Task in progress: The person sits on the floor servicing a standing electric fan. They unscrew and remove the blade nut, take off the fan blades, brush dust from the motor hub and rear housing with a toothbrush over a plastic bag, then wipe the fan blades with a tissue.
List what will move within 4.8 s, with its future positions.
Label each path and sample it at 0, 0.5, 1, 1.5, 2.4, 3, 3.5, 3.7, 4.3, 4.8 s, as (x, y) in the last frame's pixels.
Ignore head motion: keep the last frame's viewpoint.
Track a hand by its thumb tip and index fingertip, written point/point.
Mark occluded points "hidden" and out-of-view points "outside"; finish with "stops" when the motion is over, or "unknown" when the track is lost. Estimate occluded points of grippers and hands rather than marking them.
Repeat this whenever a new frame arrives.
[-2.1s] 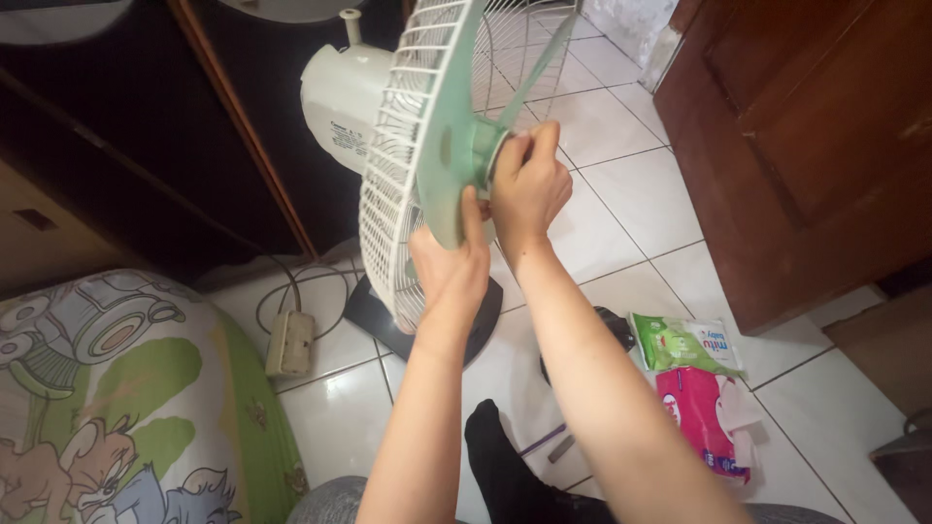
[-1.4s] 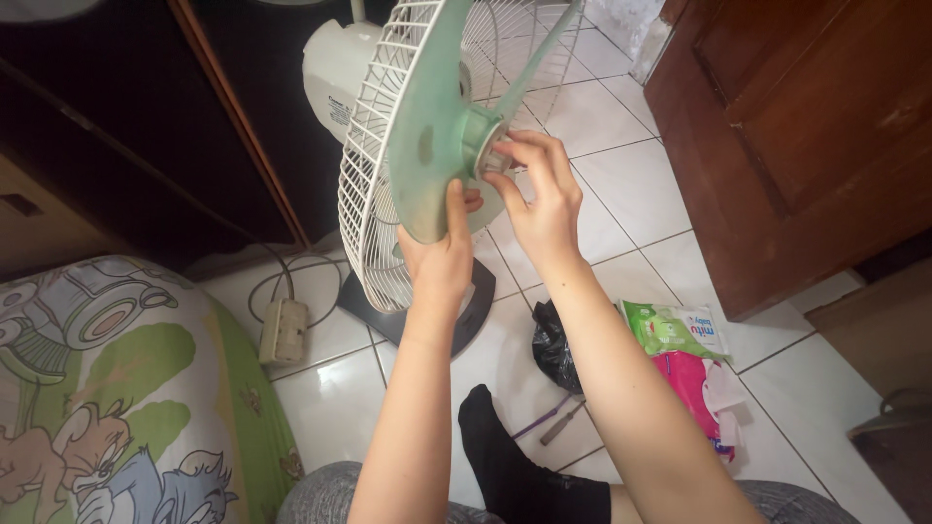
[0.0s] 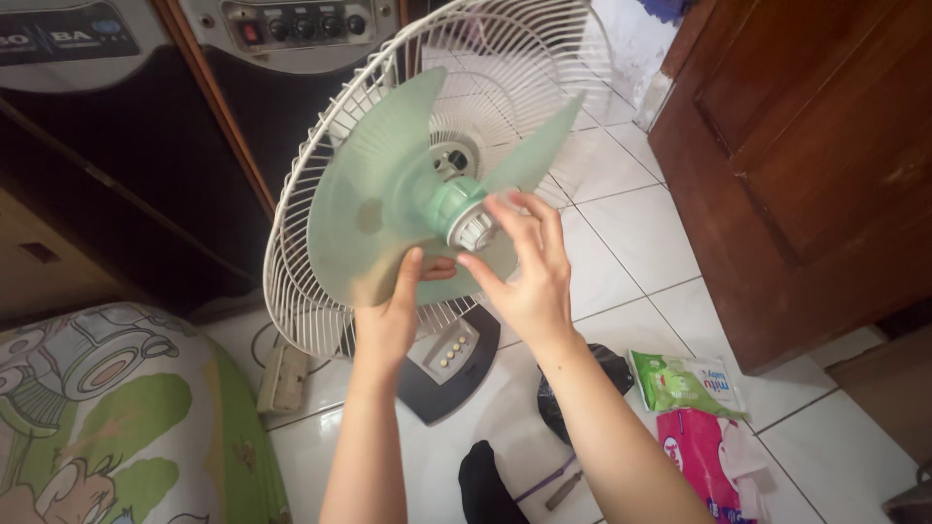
white blade nut: (472, 229) (444, 240) (456, 240) (443, 242) (456, 235) (440, 237) stops
left hand: (416, 248)/(431, 242) (392, 248)/(415, 246) stops
right hand: (468, 256)/(494, 206) (449, 260)/(466, 222) (465, 250)/(485, 238) (449, 263)/(482, 222) (463, 229)/(489, 233) (463, 246)/(491, 207) (459, 247)/(467, 219) (456, 259)/(463, 232) (453, 256)/(476, 219) (449, 252)/(463, 210)

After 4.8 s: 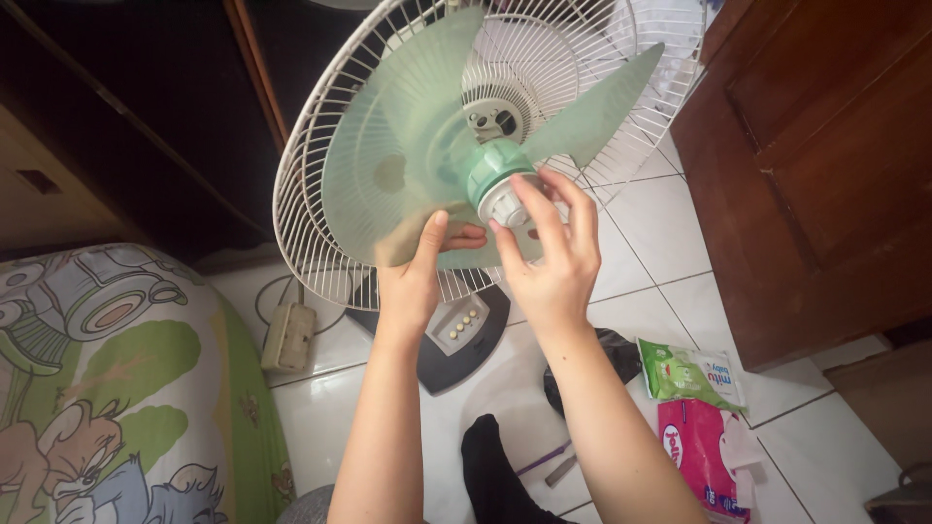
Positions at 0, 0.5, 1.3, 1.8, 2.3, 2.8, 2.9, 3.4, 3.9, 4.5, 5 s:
green fan blades: (492, 166) (493, 170) (495, 168) (496, 166) (495, 169) (497, 172) (497, 171) (500, 170) (511, 185) (532, 328) (574, 405)
white blade nut: (508, 202) (512, 202) (511, 202) (553, 238) (508, 388) (514, 405) (514, 405) (514, 405) (514, 405) (514, 405) hidden
left hand: (441, 213)/(461, 211) (442, 213)/(461, 209) (446, 213)/(464, 211) (448, 209)/(468, 209) (443, 223)/(455, 216) (474, 235)/(440, 201) (481, 231)/(444, 196) (503, 208)/(469, 180) (512, 215)/(481, 196) (520, 349)/(488, 319) (529, 425)/(546, 369)
right hand: (495, 219)/(520, 173) (506, 192)/(537, 210) (519, 197)/(540, 199) (586, 246)/(573, 246) (502, 392)/(513, 368) (528, 355)/(534, 338) (555, 301)/(564, 278) (511, 197)/(512, 170) (523, 208)/(518, 188) (540, 345)/(556, 314) (582, 431)/(605, 391)

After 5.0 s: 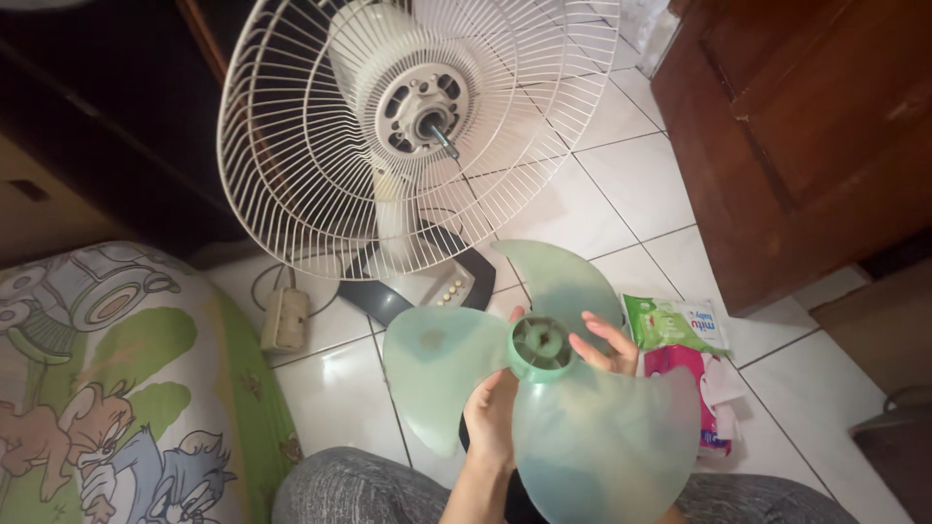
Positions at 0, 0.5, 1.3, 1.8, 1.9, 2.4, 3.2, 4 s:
green fan blades: (540, 349) (487, 360) (467, 377) (504, 367) (502, 368) (496, 383) (505, 391) (505, 391)
purple toothbrush: hidden hidden (550, 405) (599, 388) (608, 387) (628, 357) (613, 383) (621, 398)
clear toothbrush cap: hidden hidden hidden (604, 370) (615, 362) (605, 331) (574, 353) (591, 389)
left hand: (503, 373)/(519, 324) (458, 369)/(477, 326) (438, 376)/(464, 340) (490, 355)/(509, 353) (485, 356)/(504, 355) (480, 378)/(481, 369) (592, 375)/(580, 349) (593, 372)/(603, 365)
right hand: (553, 374)/(568, 335) (602, 357)/(609, 348) (556, 388)/(558, 377) (579, 381)/(589, 380) (594, 376)/(606, 376) (620, 372)/(625, 361) (596, 396)/(592, 378) (612, 375)/(598, 364)

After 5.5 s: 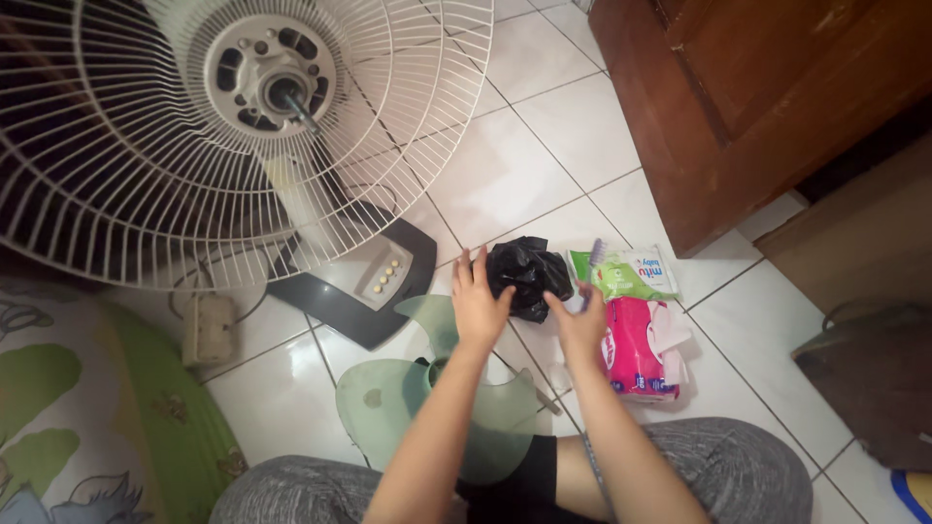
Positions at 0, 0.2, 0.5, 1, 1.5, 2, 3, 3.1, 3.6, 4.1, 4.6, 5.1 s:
purple toothbrush: (590, 278) (572, 279) (581, 293) (579, 233) (477, 140) (303, 81) (358, 93) (347, 115) (496, 132) (397, 52) (356, 41) (365, 38)
black plastic bag: (527, 277) (528, 272) (532, 289) (503, 279) (326, 243) (277, 240) (260, 218) (258, 213) (276, 208) (271, 217) (262, 223) (259, 216)
left hand: (523, 273)/(482, 216) (520, 272)/(496, 223) (514, 253)/(513, 245) (462, 272)/(462, 243) (336, 243)/(320, 199) (334, 231)/(319, 189) (317, 208)/(300, 165) (314, 206)/(298, 163) (311, 206)/(295, 164) (324, 209)/(309, 165) (327, 209)/(311, 164) (320, 202)/(304, 158)
right hand: (548, 292)/(576, 282) (541, 287)/(564, 278) (564, 283)/(563, 278) (546, 244)/(556, 230) (480, 179)/(478, 152) (302, 113)/(313, 90) (345, 130)/(354, 128) (346, 144)/(357, 143) (432, 156)/(433, 153) (346, 108)/(357, 97) (324, 95)/(336, 86) (315, 75)/(327, 74)

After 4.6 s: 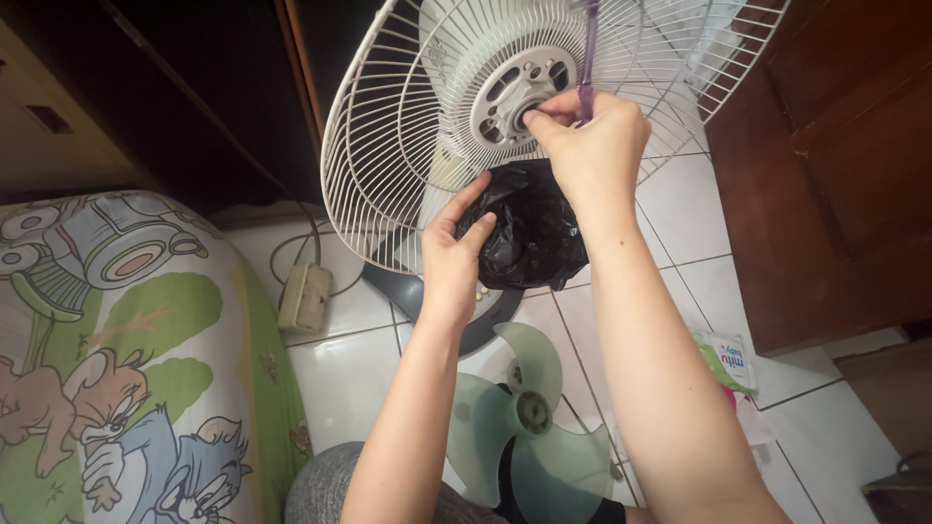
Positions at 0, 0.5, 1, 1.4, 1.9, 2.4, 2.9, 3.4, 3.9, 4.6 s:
purple toothbrush: (587, 76) (613, 77) (639, 100) (612, 107) (611, 80) (614, 107) (654, 178) (627, 223) (635, 229) (629, 234)
black plastic bag: (524, 226) (522, 219) (527, 217) (523, 220) (529, 220) (532, 219) (535, 217) (504, 288) (527, 294) (521, 298)
beige power strip: (306, 298) (306, 298) (306, 298) (306, 298) (306, 298) (306, 298) (306, 298) (306, 298) (320, 291) (330, 296)
left hand: (494, 219)/(489, 173) (492, 210)/(486, 166) (490, 211)/(484, 166) (489, 213)/(483, 168) (493, 214)/(487, 169) (497, 215)/(490, 170) (497, 214)/(490, 170) (412, 270)/(442, 271) (318, 280)/(307, 299) (352, 301)/(305, 293)
right hand: (534, 115)/(546, 110) (546, 97)/(558, 98) (569, 123)/(573, 117) (546, 127)/(544, 113) (539, 112)/(542, 114) (568, 134)/(565, 138) (598, 200)/(591, 202) (575, 249)/(580, 236) (580, 252)/(584, 241) (576, 260)/(579, 249)

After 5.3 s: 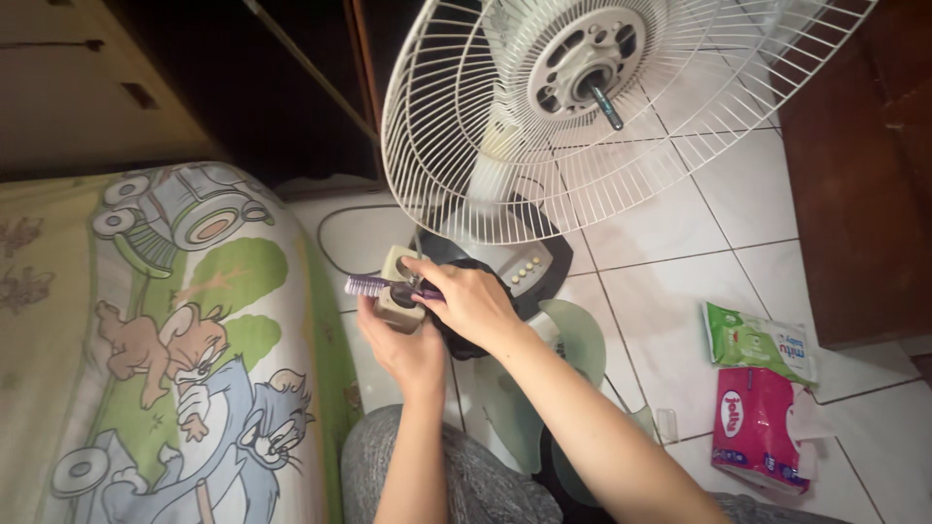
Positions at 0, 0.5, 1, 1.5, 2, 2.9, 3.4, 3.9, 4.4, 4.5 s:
purple toothbrush: (403, 290) (417, 284) (441, 315) (623, 236) (668, 160) (661, 40) (712, 104) (696, 124) (582, 77) (578, 83)
black plastic bag: (473, 303) (471, 327) (525, 322) (559, 324) (604, 280) (579, 241) (591, 238) (591, 226) (581, 234) (579, 233)
beige power strip: (402, 287) (391, 300) (375, 296) stops
black power plug: (403, 295) (434, 281) (443, 325) (452, 327) (463, 329) stops
left hand: (424, 305)/(361, 289) (403, 299)/(364, 291) (405, 326)/(360, 315) (541, 328)/(496, 270) (559, 252)/(564, 249) (535, 218)/(524, 197) (552, 212)/(534, 188) (553, 205)/(530, 176) stops
right hand: (416, 299)/(408, 266) (449, 293)/(445, 280) (464, 314)/(457, 311) (572, 247)/(570, 237) (630, 188)/(634, 172) (614, 78)/(613, 86) (672, 113)/(661, 121) (633, 174)/(642, 164) (587, 100)/(601, 87) (587, 100)/(598, 88)

